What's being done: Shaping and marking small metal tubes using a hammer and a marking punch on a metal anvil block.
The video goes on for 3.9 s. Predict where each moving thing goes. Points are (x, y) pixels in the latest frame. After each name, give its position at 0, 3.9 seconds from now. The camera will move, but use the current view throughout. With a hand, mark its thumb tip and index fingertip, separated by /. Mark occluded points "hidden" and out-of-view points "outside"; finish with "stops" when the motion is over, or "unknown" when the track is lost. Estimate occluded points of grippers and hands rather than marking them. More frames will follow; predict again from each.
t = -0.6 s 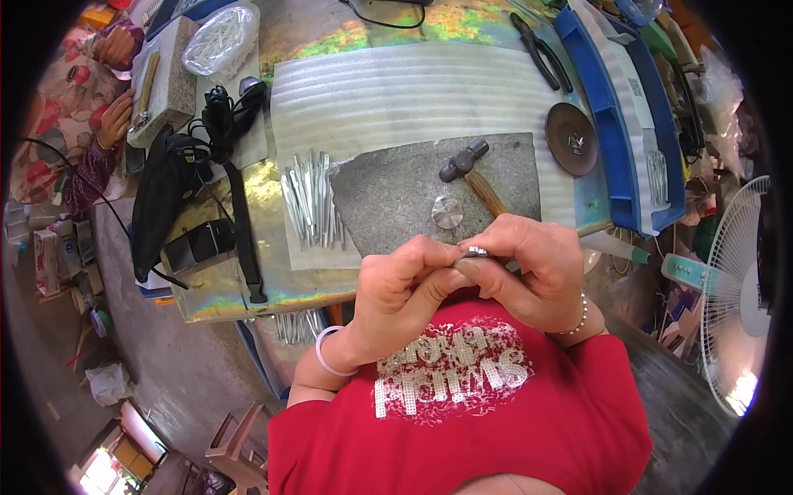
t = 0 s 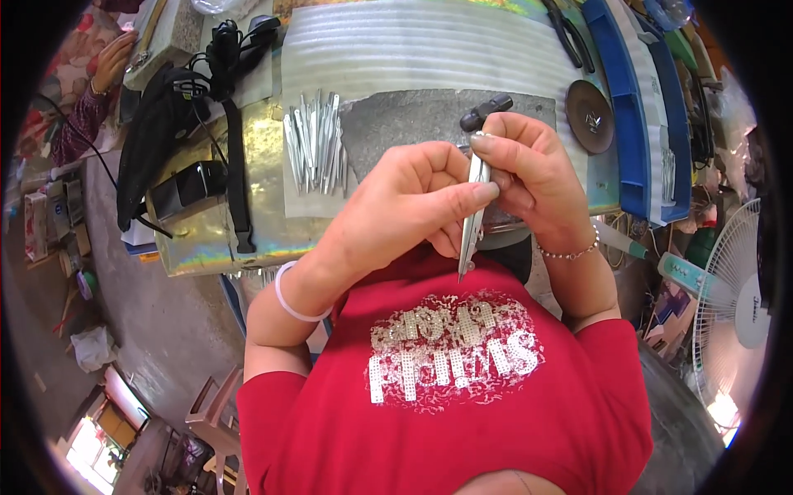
slim silver metal piece: (468, 217) (373, 175)
slim silver metal piece: (477, 213) (539, 50)
left hand: (490, 186)/(481, 192) (387, 185)/(385, 172)
right hand: (484, 135)/(494, 157) (685, 258)/(721, 204)

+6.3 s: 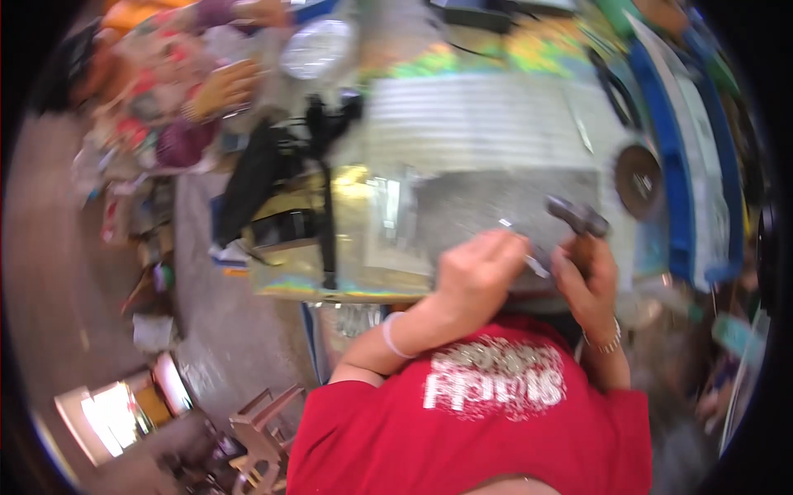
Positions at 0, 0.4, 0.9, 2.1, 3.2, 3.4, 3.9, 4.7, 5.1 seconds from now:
wooden-handled ball-peen hammer: (581, 241) (587, 276) (596, 224) (623, 333) (566, 231) stops
slim silver metal piece: (533, 262) (541, 270) (500, 249) (526, 259) (515, 257) (536, 282) (514, 290) (495, 251) (518, 264)
slim silver metal piece: (579, 121) (579, 121) (579, 121) (579, 121) (579, 121) (579, 121) (579, 121) (570, 241) (526, 263)
left hand: (508, 261)/(519, 249) (523, 271)/(525, 260) (498, 251)/(516, 242) (511, 254)/(519, 250) (526, 295)/(533, 285) (540, 321)/(545, 321) (514, 281)/(529, 303) (492, 264)/(502, 254) (503, 284)/(511, 270)
right hand: (559, 261)/(563, 245) (547, 288)/(558, 267) (568, 251)/(566, 230) (596, 328)/(596, 286) (559, 247)/(550, 223) (546, 229)/(525, 234) (520, 248)/(513, 257) (568, 212)/(565, 213) (517, 271)/(517, 258)

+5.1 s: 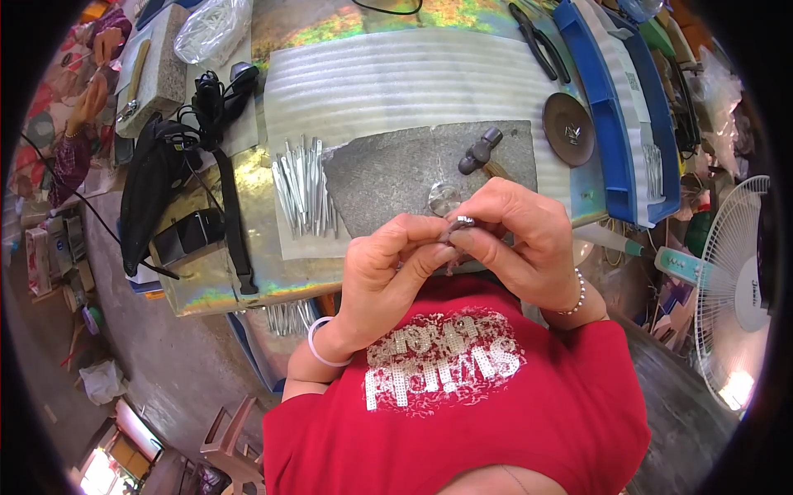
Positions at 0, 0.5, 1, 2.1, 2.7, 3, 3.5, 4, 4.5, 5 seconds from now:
wooden-handled ball-peen hammer: (496, 171) (496, 171) (496, 171) (496, 171) (496, 171) (496, 171) (496, 171) (525, 176) (552, 194) (552, 202)
slim silver metal piece: (460, 225) (469, 242) (451, 260) (475, 277) (462, 248) (381, 220) (379, 193) (391, 187) stops
slim silver metal piece: (468, 223) (478, 242) (459, 259) (482, 275) (508, 236) (529, 86) (509, 85) stops
left hand: (444, 250)/(450, 233) (452, 265)/(456, 248) (460, 247)/(458, 243) (497, 254)/(476, 259) (470, 265)/(462, 234) (400, 234)/(386, 215) (420, 214)/(412, 205) (432, 202)/(424, 194) stops
right hand: (461, 234)/(459, 219) (463, 257)/(468, 239) (462, 206)/(473, 219) (503, 210)/(501, 222) (547, 169)/(531, 191) (516, 36)/(521, 48) (524, 159)/(528, 134) (521, 208)/(520, 176) (531, 223)/(533, 194) (526, 228)/(528, 205)

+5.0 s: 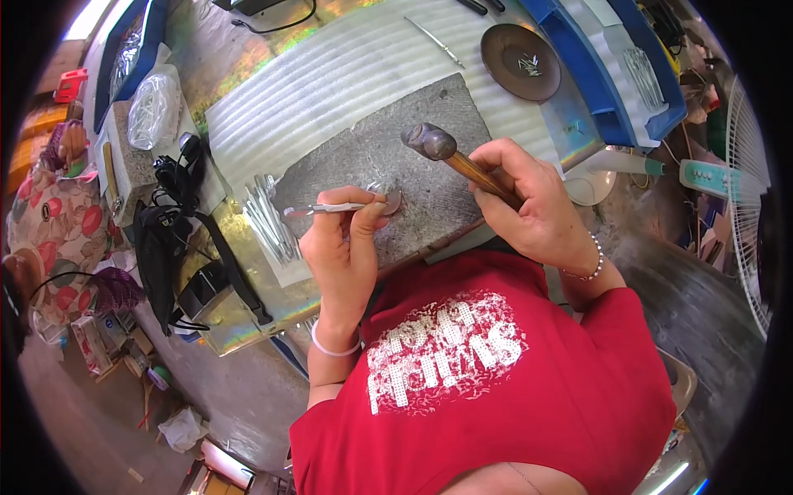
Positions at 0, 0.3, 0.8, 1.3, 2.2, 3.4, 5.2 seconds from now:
wooden-handled ball-peen hammer: (471, 171) (432, 208) (367, 254) (433, 260) (443, 148) (414, 126) (414, 126)
slim silver metal piece: (332, 208) (398, 230) (402, 222) (406, 213) (315, 228) (396, 276) (386, 265)
left hand: (374, 203)/(369, 199) (381, 227)/(386, 207) (411, 230)/(403, 206) (391, 207)/(396, 202) (333, 234)/(355, 231) (366, 318)/(378, 277) (396, 278)/(401, 267)
right hand: (484, 197)/(477, 171) (431, 262)/(415, 215) (405, 266)/(387, 239) (496, 281)/(449, 235) (473, 166)/(449, 127) (423, 241)/(416, 230) (374, 233)/(365, 233)

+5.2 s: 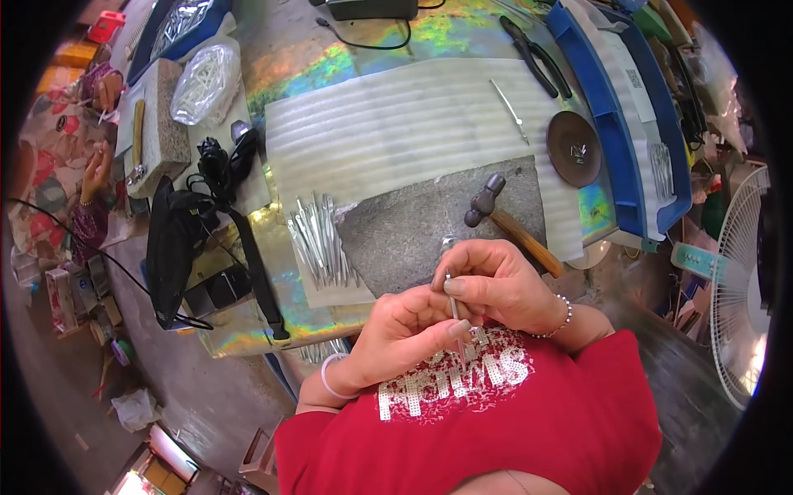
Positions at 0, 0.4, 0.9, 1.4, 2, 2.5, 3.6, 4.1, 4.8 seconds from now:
slim silver metal piece: (455, 314) (467, 312) (475, 287) (469, 261) (453, 275) (430, 292) (455, 319) (476, 319) (479, 308)
left hand: (460, 326)/(462, 317) (470, 316)/(477, 300) (474, 284)/(481, 280) (470, 262)/(471, 213) (460, 279)/(461, 242) (443, 300)/(434, 268) (454, 317)/(469, 303) (475, 310)/(488, 308) (481, 302)/(488, 258)
right hand: (453, 286)/(443, 283) (469, 271)/(451, 271) (479, 254)/(462, 240) (486, 226)/(467, 199) (455, 246)/(444, 225) (426, 259)/(412, 243) (464, 290)/(452, 280) (483, 283)/(473, 276) (490, 274)/(477, 247)

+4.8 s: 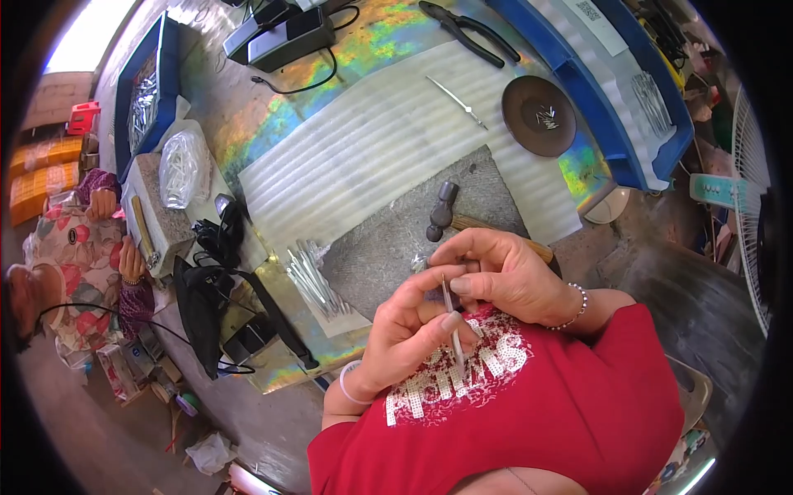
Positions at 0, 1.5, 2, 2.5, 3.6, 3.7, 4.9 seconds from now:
slim silver metal piece: (452, 322) (415, 324) (408, 323) (412, 322) (421, 324) (421, 323) (405, 320)
left hand: (452, 317)/(456, 269) (410, 316)/(418, 269) (399, 319)/(412, 274) (404, 320)/(417, 280) (416, 315)/(422, 260) (415, 314)/(421, 260) (394, 307)/(413, 270)
right hand: (457, 287)/(439, 263) (410, 287)/(391, 265) (403, 290)/(386, 270) (406, 285)/(391, 274) (414, 293)/(396, 260) (414, 293)/(395, 261) (464, 29)/(475, 13)

